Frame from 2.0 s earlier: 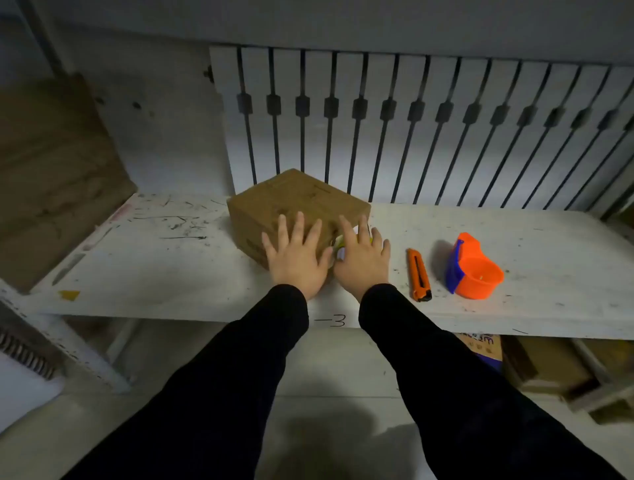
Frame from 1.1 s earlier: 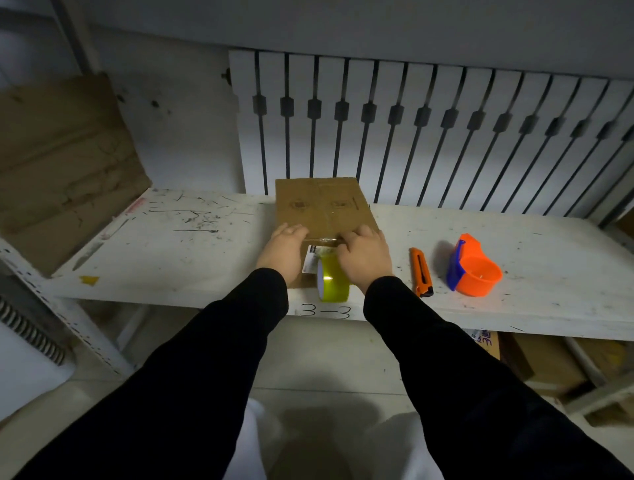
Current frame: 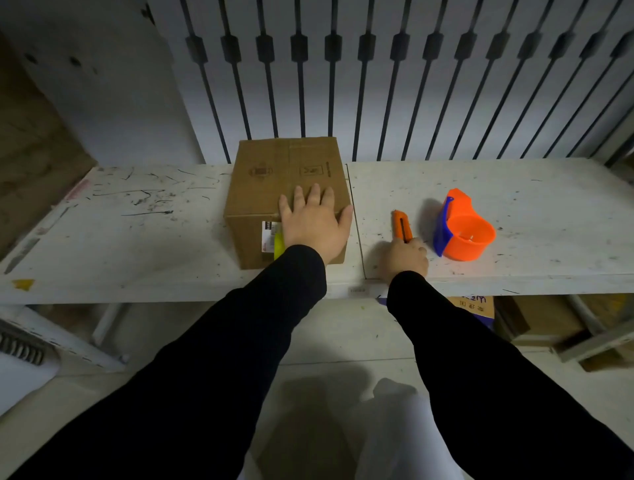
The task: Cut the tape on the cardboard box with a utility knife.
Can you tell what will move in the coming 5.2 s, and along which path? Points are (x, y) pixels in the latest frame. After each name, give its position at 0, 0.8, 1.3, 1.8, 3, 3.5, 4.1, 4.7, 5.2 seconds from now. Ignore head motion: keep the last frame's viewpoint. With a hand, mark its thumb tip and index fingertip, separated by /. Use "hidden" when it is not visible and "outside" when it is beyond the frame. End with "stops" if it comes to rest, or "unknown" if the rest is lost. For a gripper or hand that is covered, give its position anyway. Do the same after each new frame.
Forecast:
yellow tape roll: (278, 245) hidden hidden (282, 271) (293, 278) (292, 269) (290, 281) (292, 287) (295, 284)
orange utility knife: (401, 231) (351, 216) (323, 225) (325, 219) (280, 195) (284, 203) (281, 194) (323, 247) (318, 244)
left hand: (349, 204)/(329, 186) (336, 214)/(330, 224) (319, 224)/(324, 235) (272, 252)/(265, 241) (289, 245)/(289, 248) (283, 239)/(288, 242) (280, 246)/(284, 249) (271, 252)/(281, 251) (271, 252)/(280, 250)
right hand: (398, 250)/(403, 239) (345, 221)/(342, 205) (331, 207)/(323, 214) (305, 235)/(327, 235) (273, 221)/(309, 206) (292, 220)/(312, 202) (274, 217)/(304, 207) (331, 241)/(326, 240) (331, 240)/(324, 240)

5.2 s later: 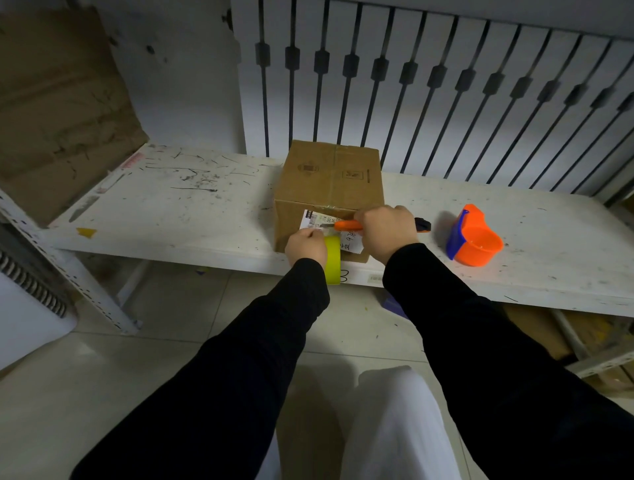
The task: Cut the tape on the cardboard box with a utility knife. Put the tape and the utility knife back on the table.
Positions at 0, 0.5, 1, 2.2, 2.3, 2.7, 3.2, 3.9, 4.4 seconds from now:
brown cardboard box with white label: (329, 196) (329, 196) (329, 196) (329, 196) (329, 196) (329, 196) (330, 193) (296, 195) (289, 200)
yellow tape roll: (331, 259) (335, 271) (408, 275) (409, 242) (409, 242) (409, 242) (409, 242) (409, 242) (409, 236)
orange utility knife: (359, 226) (381, 217) (433, 249) (438, 252) stops
left hand: (314, 230)/(319, 231) (320, 239)/(326, 241) (430, 266)/(417, 244) (407, 201)/(411, 186) (380, 191)/(378, 177) (325, 200)/(317, 183) (307, 221)/(312, 183) (330, 215)/(322, 167) (412, 252)/(417, 236)
right hand: (368, 225)/(361, 225) (372, 209)/(371, 208) (427, 259)/(430, 252) (423, 206)/(420, 191) (389, 195)/(383, 180) (329, 205)/(356, 188) (330, 215)/(354, 188) (346, 223)/(352, 191) (428, 245)/(429, 225)

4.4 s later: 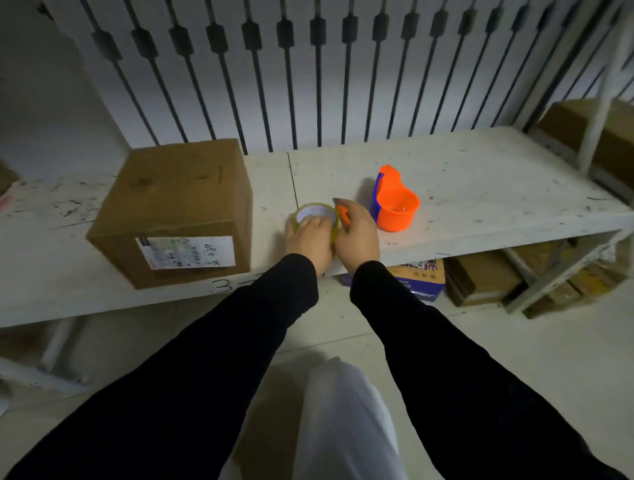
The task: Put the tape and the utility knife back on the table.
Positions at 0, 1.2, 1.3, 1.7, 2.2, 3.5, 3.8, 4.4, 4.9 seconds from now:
yellow tape roll: (316, 221) (296, 239) (300, 248) (303, 268) (300, 270) (297, 261) (299, 267) (307, 259) (318, 260)
left hand: (323, 237)/(328, 216) (302, 233)/(307, 233) (302, 230)/(312, 239) (306, 231)/(303, 224) (287, 218)/(299, 227) (284, 218)/(289, 218) (303, 227)/(309, 221) (305, 213)/(295, 209) (306, 220)/(317, 238)
right hand: (338, 226)/(336, 202) (307, 215)/(303, 219) (307, 213)/(305, 216) (306, 220)/(299, 222) (302, 229)/(314, 210) (304, 229)/(303, 235) (315, 227)/(308, 232) (309, 222)/(308, 227) (319, 222)/(321, 231)

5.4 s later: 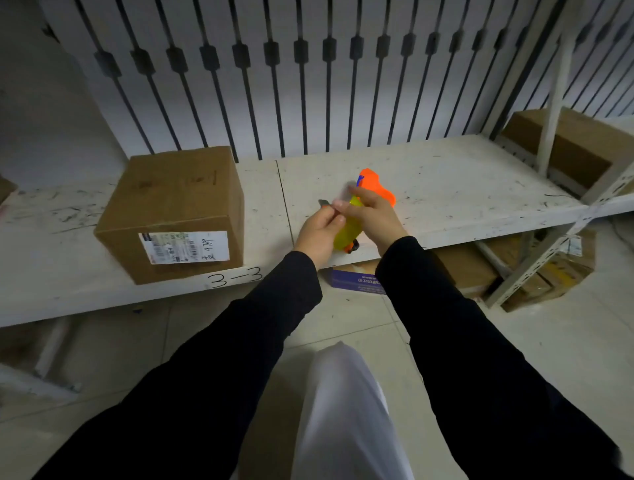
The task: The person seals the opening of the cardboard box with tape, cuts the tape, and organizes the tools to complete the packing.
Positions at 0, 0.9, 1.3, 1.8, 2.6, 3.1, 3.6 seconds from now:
yellow tape roll: (350, 223) (412, 204) (404, 206) stops
orange utility knife: (343, 230) (343, 230) (332, 209) (337, 222) (322, 213) (320, 228) (309, 226)
orange and blue tape dispenser: (374, 192) (373, 202) (370, 204) (366, 205) (366, 205) (365, 201) (344, 204)
left hand: (342, 215)/(352, 211) (370, 220)/(365, 215) (370, 221)/(344, 205) (347, 234)/(352, 244) (310, 214)/(339, 227) (335, 246)/(332, 239) (326, 242)/(317, 234)
right hand: (334, 199)/(346, 186) (415, 219)/(413, 214) (403, 215)/(420, 198) (347, 220)/(345, 219) (319, 227)/(313, 223) (363, 222)/(361, 212) (344, 221)/(337, 210)

